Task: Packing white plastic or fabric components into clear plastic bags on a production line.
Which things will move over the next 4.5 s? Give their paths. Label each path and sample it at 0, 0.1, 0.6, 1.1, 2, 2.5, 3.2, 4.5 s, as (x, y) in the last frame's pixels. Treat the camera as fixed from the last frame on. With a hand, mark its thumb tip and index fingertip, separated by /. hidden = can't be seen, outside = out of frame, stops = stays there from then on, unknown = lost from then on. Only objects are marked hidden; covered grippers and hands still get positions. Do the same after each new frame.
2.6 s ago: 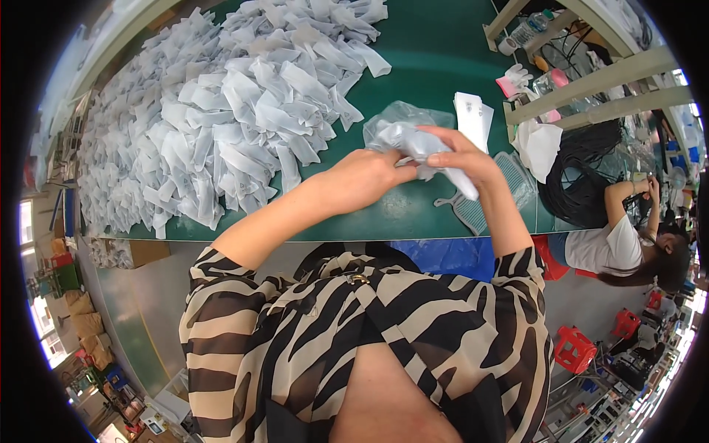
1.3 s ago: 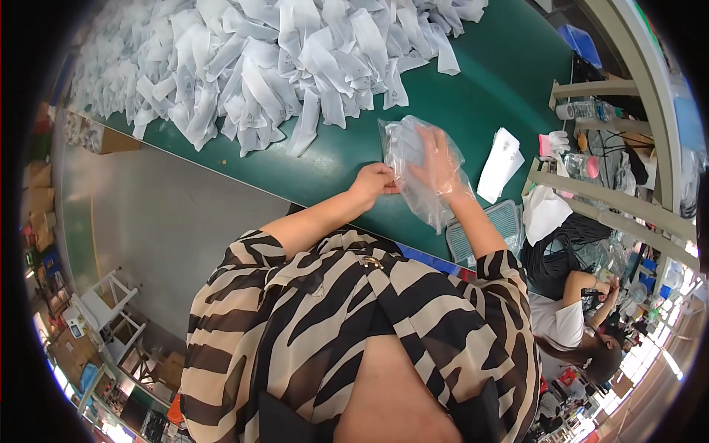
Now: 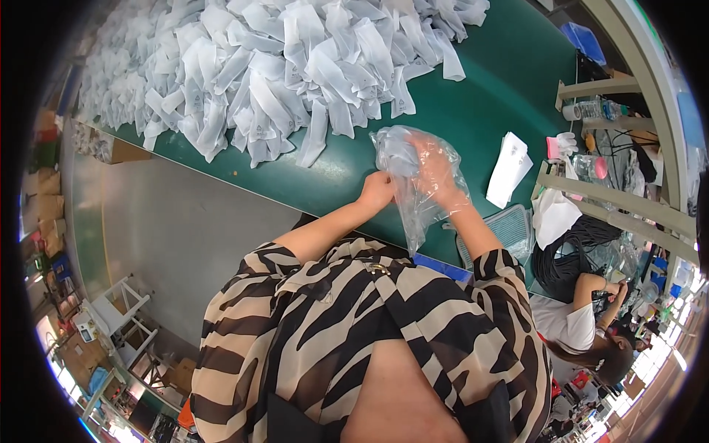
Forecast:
clear plastic bag: (418, 179) (416, 179) (405, 176) (414, 150) (428, 178) (415, 176) (382, 202) (356, 210)
bunch of white packets: (400, 154) (399, 153) (384, 149) (398, 146) hidden hidden hidden (338, 213)
left hand: (400, 181)/(402, 184) (397, 176)/(403, 180) (393, 187)/(395, 188) (430, 186)/(436, 175) (395, 180)/(409, 164) (358, 214)/(366, 209) (331, 224)/(346, 206) (356, 270)/(382, 264)
right hand: (404, 176)/(409, 136) (403, 175)/(407, 134) (387, 162)/(396, 127) (440, 200)/(442, 184) (477, 185)/(481, 183) (461, 198)/(465, 192) (413, 208)/(424, 201) (335, 133)/(326, 120)

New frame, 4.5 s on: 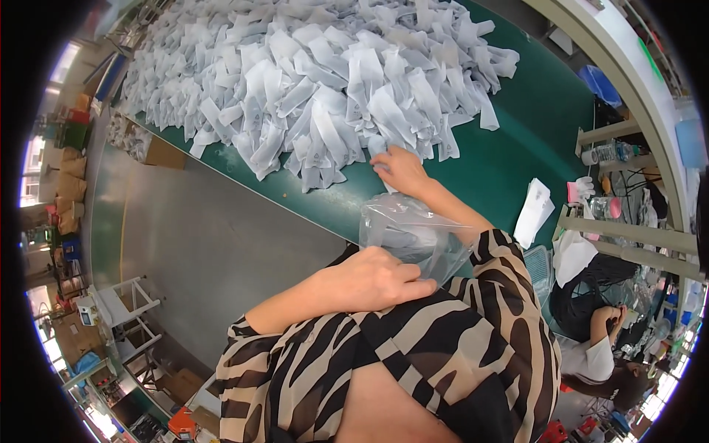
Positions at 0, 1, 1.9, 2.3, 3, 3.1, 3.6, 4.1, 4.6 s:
clear plastic bag: (412, 236) (416, 224) (423, 224) (431, 226) (429, 239) (424, 241) (423, 238) (432, 235) (429, 236)
bunch of white packets: (408, 233) (427, 216) (440, 220) (457, 223) (448, 239) (442, 240) (444, 239) (455, 236) (443, 238)
bunch of white packets: (382, 144) (457, 130) (444, 128) (469, 157) (469, 155) (469, 159) (464, 161) (481, 175) (481, 175)
white packet: hidden hidden (444, 157) (450, 201) (450, 201) (450, 201) (450, 201) (442, 193) (596, 247)
left hand: (407, 290)/(432, 284) (405, 274)/(432, 265) (406, 273)/(429, 264) (405, 275)/(426, 267) (371, 286)/(406, 253) (363, 288)/(398, 256) (363, 282)/(399, 256) (371, 272)/(408, 250) (366, 267)/(404, 248)
right hand: (382, 171)/(374, 158) (451, 147)/(473, 135) (447, 153)/(462, 131) (463, 184)/(487, 162) (461, 181)/(490, 158) (462, 181)/(494, 159) (455, 187)/(485, 158) (446, 211)/(459, 196) (585, 237)/(582, 240)

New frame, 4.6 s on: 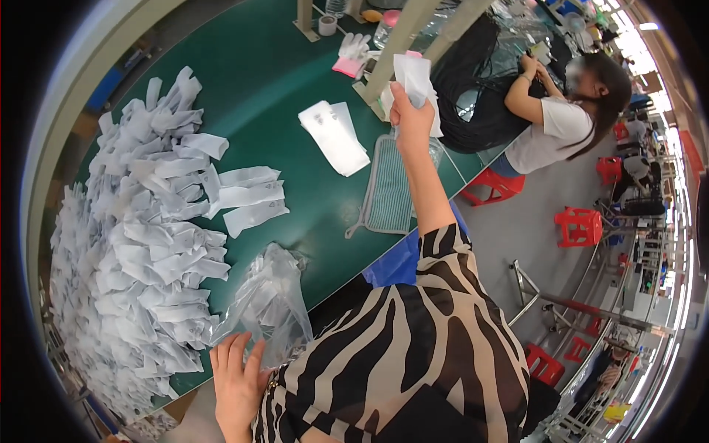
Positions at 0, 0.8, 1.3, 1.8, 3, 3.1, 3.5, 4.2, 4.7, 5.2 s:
clear plastic bag: (269, 305) (272, 301) (263, 307) (263, 315) (249, 322) (247, 325) (244, 328) (229, 325) (226, 336) (245, 335)
bunch of white packets: (271, 299) (273, 296) (267, 304) (259, 311) (240, 329) (240, 332) (235, 336) hidden hidden hidden
bunch of white packets: (251, 199) (251, 199) (251, 199) (243, 202) (249, 201) (251, 200) (238, 167) hidden hidden hidden
white packet: (411, 78) (420, 92) (332, 108) (247, 179) hidden hidden hidden hidden hidden hidden
left hand: (268, 374)/(260, 344) (264, 376)/(263, 343) (264, 372)/(255, 342) (278, 373)/(259, 350) (255, 380)/(247, 379) (253, 382)/(244, 383) (244, 378)/(239, 381) (237, 360)/(233, 366) (250, 376)/(241, 378) (268, 388)/(260, 384)
right hand: (390, 89)/(393, 92) (404, 95)/(408, 103) (329, 132)/(341, 122) (272, 229)/(246, 198) (280, 224)/(258, 206) (280, 221)/(258, 204) (254, 195)/(245, 167) (292, 287)/(255, 275) (297, 290)/(287, 282) (227, 271)/(212, 261)

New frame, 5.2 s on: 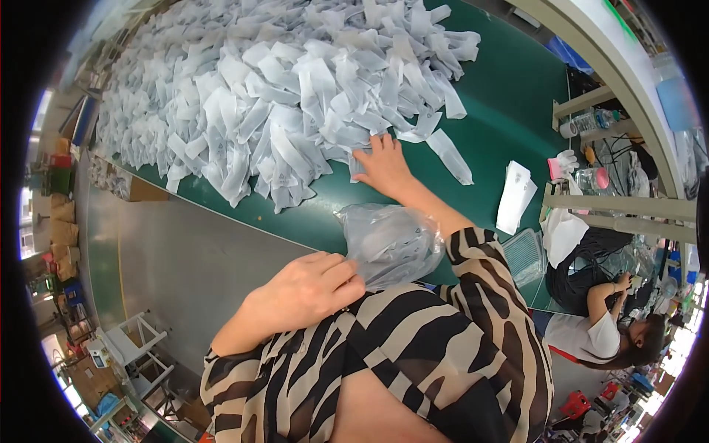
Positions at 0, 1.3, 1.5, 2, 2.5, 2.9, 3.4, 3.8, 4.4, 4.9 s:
clear plastic bag: (391, 244) (399, 245) (399, 244) (400, 243) (400, 244) (402, 247) (387, 225) (392, 235) (398, 238) (401, 236)
bunch of white packets: (361, 158) (384, 185) (374, 184) (373, 179) (369, 177) (369, 176) (402, 258) hidden hidden hidden
white packet: hidden (451, 203) (451, 203) (451, 203) (451, 203) (451, 203) (451, 203) (451, 203) (425, 199) (429, 170)
left hand: (345, 294)/(348, 285) (349, 291)/(355, 281) (350, 291)/(356, 281) (351, 291)/(358, 280) (350, 291)/(355, 283) (350, 293)/(355, 285) (352, 276)/(352, 272) (347, 266)/(344, 265) (332, 267)/(331, 267) (335, 268)/(336, 265)
right hand: (360, 176)/(360, 157) (400, 192)/(402, 171) (393, 193)/(392, 169) (390, 185)/(383, 163) (367, 200)/(358, 165) (370, 195)/(363, 165) (423, 273)/(401, 228) (368, 250)/(353, 223) (422, 212)/(413, 197) (455, 165)/(446, 158)

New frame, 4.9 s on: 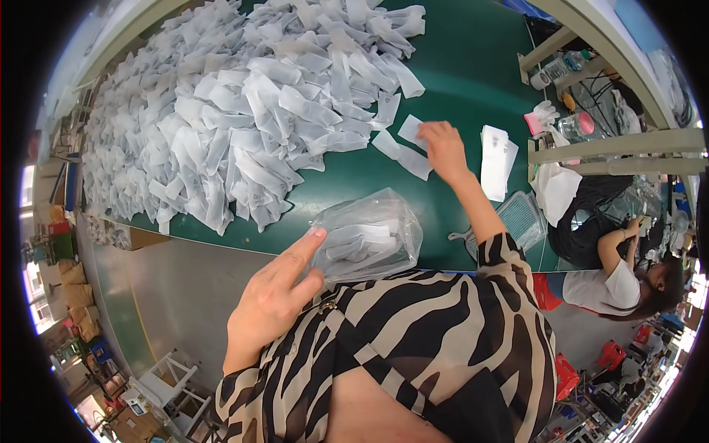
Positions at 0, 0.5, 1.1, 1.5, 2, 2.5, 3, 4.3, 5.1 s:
white packet: (415, 133) (421, 142) (416, 125) (412, 127) (357, 232) hidden hidden hidden hidden
white packet: (401, 155) (401, 155) (390, 146) (408, 131) (355, 237) hidden hidden hidden hidden
white packet: (387, 110) (388, 108) (403, 136) (409, 129) (355, 236) hidden hidden hidden hidden
bunch of white packets: hidden hidden hidden hidden (339, 140) (339, 140) (367, 130) (382, 140) (390, 145)
right hand: (425, 144)/(414, 139) (412, 117)/(408, 108) (400, 161)/(425, 130) (407, 152)/(427, 125) (371, 253)/(360, 211) (353, 142)/(361, 123) (368, 155)/(391, 139) (388, 177)/(371, 150) (398, 171)/(375, 145)

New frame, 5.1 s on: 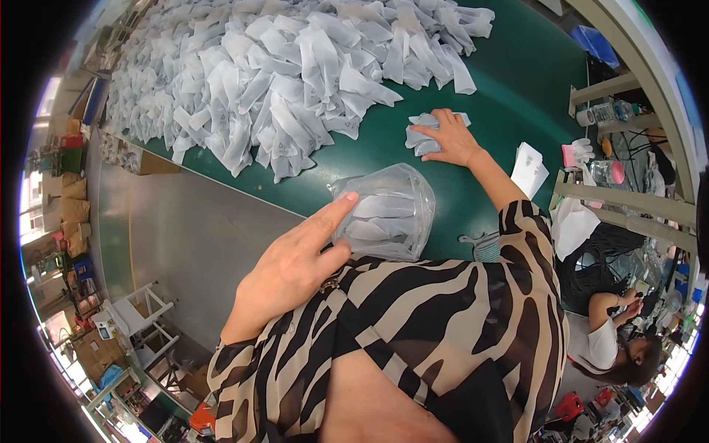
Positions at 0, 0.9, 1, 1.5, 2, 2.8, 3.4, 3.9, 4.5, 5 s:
bunch of white packets: (430, 132) (411, 198) hidden hidden hidden hidden hidden hidden hidden hidden
white packet: hidden hidden hidden hidden hidden (422, 118) (422, 118) (422, 118) (425, 125) (454, 137)
white packet: hidden hidden hidden hidden hidden (433, 135) (427, 139) (427, 139) (444, 128) (474, 140)
white packet: (461, 75) (461, 75) (461, 75) (461, 75) (461, 75) (461, 75) (473, 79) (419, 114) (423, 107) (427, 131)
right hand: (428, 159)/(414, 128) (358, 223)/(355, 190) (358, 222)/(352, 192) (372, 232)/(366, 215) (354, 102)/(374, 85) (436, 131)/(432, 149) (486, 83)/(485, 81) (446, 111)/(440, 109) (408, 145)/(399, 130) (440, 150)/(483, 149)

